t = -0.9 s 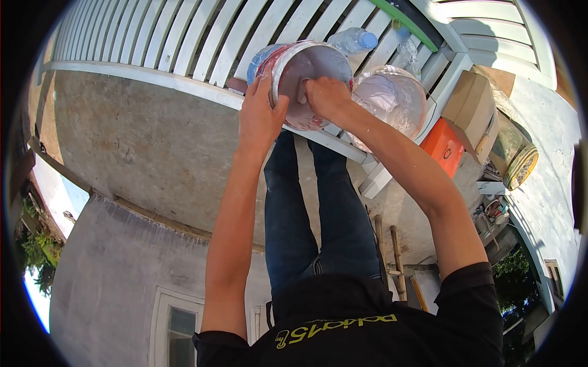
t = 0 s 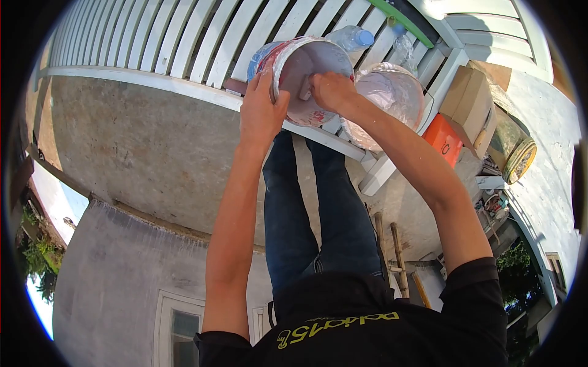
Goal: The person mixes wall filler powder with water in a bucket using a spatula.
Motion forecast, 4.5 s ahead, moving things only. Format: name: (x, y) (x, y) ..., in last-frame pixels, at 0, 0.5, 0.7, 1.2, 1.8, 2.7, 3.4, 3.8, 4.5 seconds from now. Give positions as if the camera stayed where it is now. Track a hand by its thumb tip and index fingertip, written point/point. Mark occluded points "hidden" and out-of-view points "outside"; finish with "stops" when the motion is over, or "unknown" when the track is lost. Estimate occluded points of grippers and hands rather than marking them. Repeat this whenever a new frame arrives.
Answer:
filler-coated spatula: (306, 88) (314, 76) (312, 83) (310, 86) (302, 82) (300, 60) (300, 63) (297, 84) (292, 81)
right hand: (316, 87)/(317, 87) (324, 75)/(324, 77) (316, 84)/(318, 84) (319, 91)/(320, 86) (302, 83)/(303, 76) (308, 69)/(303, 58) (308, 69)/(307, 58) (297, 87)/(298, 79) (298, 88)/(299, 82)

